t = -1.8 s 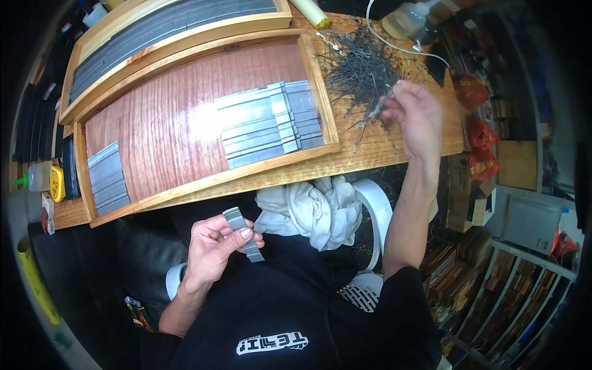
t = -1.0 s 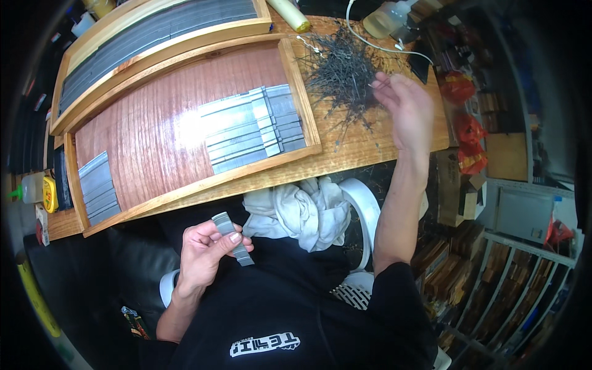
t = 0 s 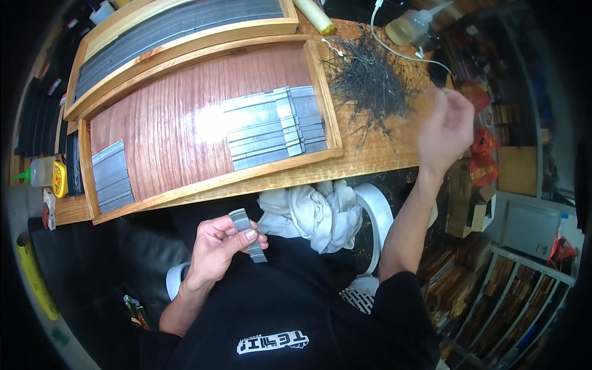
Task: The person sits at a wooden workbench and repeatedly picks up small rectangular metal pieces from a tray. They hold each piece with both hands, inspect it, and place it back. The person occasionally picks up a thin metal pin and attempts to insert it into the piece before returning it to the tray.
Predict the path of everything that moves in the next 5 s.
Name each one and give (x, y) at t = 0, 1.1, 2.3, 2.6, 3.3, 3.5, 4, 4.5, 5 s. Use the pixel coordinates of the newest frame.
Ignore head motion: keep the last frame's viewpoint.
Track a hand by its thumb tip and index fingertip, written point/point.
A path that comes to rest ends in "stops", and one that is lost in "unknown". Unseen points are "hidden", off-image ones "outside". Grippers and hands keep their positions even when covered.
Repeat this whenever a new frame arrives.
stack of grey metal strips: (248, 235) (255, 240) (257, 220) (257, 221) (252, 224) (255, 224) (252, 226) (254, 233) (251, 228)
left hand: (253, 233)/(256, 226) (261, 234)/(267, 225) (260, 219)/(265, 208) (263, 218)/(267, 212) (257, 219)/(260, 214) (260, 221)/(264, 214) (259, 222)/(263, 219) (261, 229)/(267, 223) (256, 221)/(263, 216)
right hand: (439, 92)/(444, 91) (261, 220)/(260, 210) (260, 260)/(256, 251) (264, 258)/(261, 250) (271, 251)/(276, 245) (267, 262)/(264, 254) (268, 246)/(274, 242) (258, 215)/(251, 212) (255, 208)/(248, 205)

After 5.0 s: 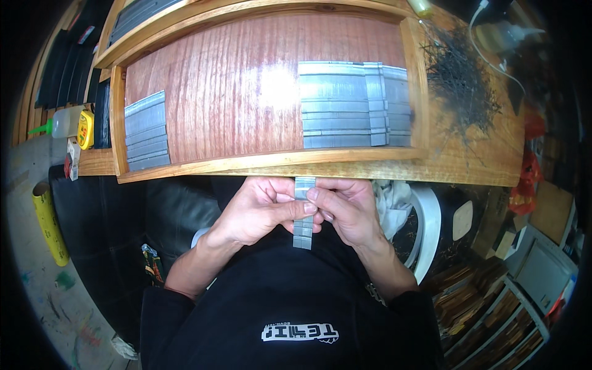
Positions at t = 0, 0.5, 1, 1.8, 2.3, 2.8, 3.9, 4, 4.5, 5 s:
stack of grey metal strips: (303, 213) (303, 217) (302, 227) (301, 229) (305, 231) (309, 235) (307, 233) (307, 232) (303, 221) (300, 212)
left hand: (311, 207)/(320, 203) (311, 217)/(320, 211) (311, 225)/(317, 221) (308, 226)/(315, 218) (313, 230)/(320, 223) (317, 234)/(325, 227) (314, 233)/(322, 221) (312, 233)/(323, 222) (310, 221)/(319, 212) (307, 209)/(316, 200)
right hand: (313, 192)/(305, 187) (314, 194)/(307, 191) (313, 212)/(313, 192) (381, 203)/(388, 185) (324, 215)/(319, 198) (304, 217)/(300, 208) (302, 214)/(298, 205) (302, 214)/(298, 205) (300, 201)/(298, 202) (299, 190)/(297, 199)

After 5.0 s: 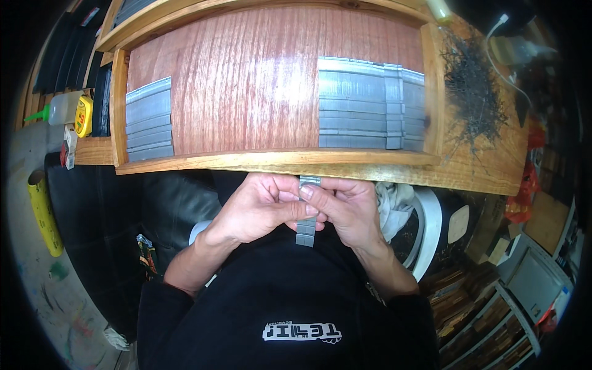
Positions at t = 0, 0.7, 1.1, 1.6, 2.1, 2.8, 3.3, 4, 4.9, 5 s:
stack of grey metal strips: (307, 211) (305, 211) (306, 211) (306, 209) (306, 208) (309, 227) (310, 228) (310, 229) (208, 137) (155, 47)
left hand: (314, 209)/(323, 199) (314, 208)/(322, 201) (314, 208)/(323, 201) (314, 208)/(321, 201) (312, 205)/(319, 203) (316, 225)/(322, 223) (316, 227)/(322, 224) (316, 227)/(324, 222) (222, 157)/(180, 50) (159, 105)/(118, 39)
right hand: (307, 189)/(304, 197) (305, 187)/(311, 203) (305, 187)/(311, 203) (304, 187)/(312, 205) (305, 185)/(312, 204) (306, 209)/(304, 190) (308, 210)/(308, 193) (308, 210)/(307, 192) (172, 117)/(170, 85) outside

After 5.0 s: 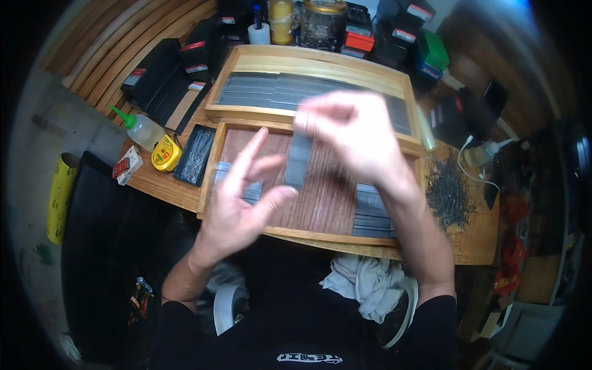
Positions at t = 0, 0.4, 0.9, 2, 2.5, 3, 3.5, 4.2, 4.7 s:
stack of grey metal strips: (299, 157) (242, 85) (241, 90) (238, 94) hidden hidden hidden hidden hidden
narrow grey metal strip: hidden hidden hidden hidden hidden hidden (257, 196) (243, 169) (249, 178)
left hand: (291, 190)/(266, 131) (220, 136)/(202, 109) (235, 128)/(218, 93) (248, 121)/(231, 88) (255, 228)/(251, 199) (268, 238)/(262, 212) (263, 186)/(264, 174) (238, 159)/(245, 158) (245, 166)/(255, 157)
right hand: (299, 122)/(297, 109) (240, 57)/(244, 59) (239, 72)/(244, 72) (246, 85)/(256, 84) (234, 95)/(239, 109) (270, 136)/(269, 150) (260, 159)/(265, 156) (275, 202)/(267, 189) (277, 206)/(274, 194)

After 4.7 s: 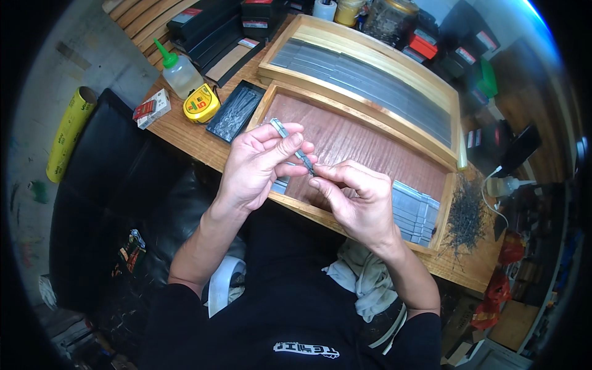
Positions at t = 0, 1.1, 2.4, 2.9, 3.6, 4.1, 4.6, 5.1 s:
narrow grey metal strip: (293, 147) (320, 182) (339, 214) hidden hidden hidden hidden hidden
wide grey ribbed metal strip: hidden (291, 165) (297, 217) (337, 266) (352, 268) (349, 278) (347, 282) (355, 279)
left hand: (293, 134)/(302, 127) (286, 181)/(288, 151) (301, 208)/(303, 189) (340, 260)/(341, 250) (358, 269)/(361, 265) (356, 278)/(363, 262) (353, 283)/(361, 267) (357, 288)/(364, 277)
right hand: (317, 184)/(317, 171) (344, 192)/(338, 188) (355, 245)/(360, 232) (341, 294)/(344, 282) (335, 294)/(339, 287) (430, 290)/(412, 277) (433, 286)/(414, 275) (390, 298)/(391, 271)

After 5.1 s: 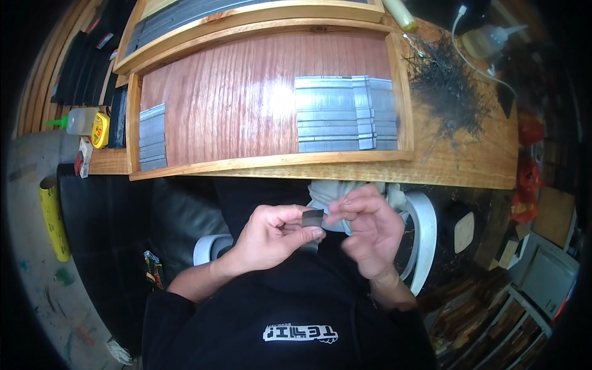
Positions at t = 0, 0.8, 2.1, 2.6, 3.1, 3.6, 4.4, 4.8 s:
wide grey ribbed metal strip: (313, 223) (327, 202) (331, 238) (312, 209) (303, 205) (303, 227) (289, 224) (290, 227)
left hand: (319, 233)/(325, 216) (324, 212)/(336, 201) (337, 246)/(339, 239) (318, 203)/(326, 201) (300, 191)/(319, 184) (311, 225)/(319, 222) (294, 225)/(300, 219) (298, 227)/(305, 219)
right hand: (348, 246)/(343, 204) (330, 209)/(338, 188) (354, 188)/(362, 184) (315, 193)/(306, 191) (307, 205)/(301, 189) (300, 210)/(296, 203) (289, 226)/(289, 216) (290, 229)/(290, 219)

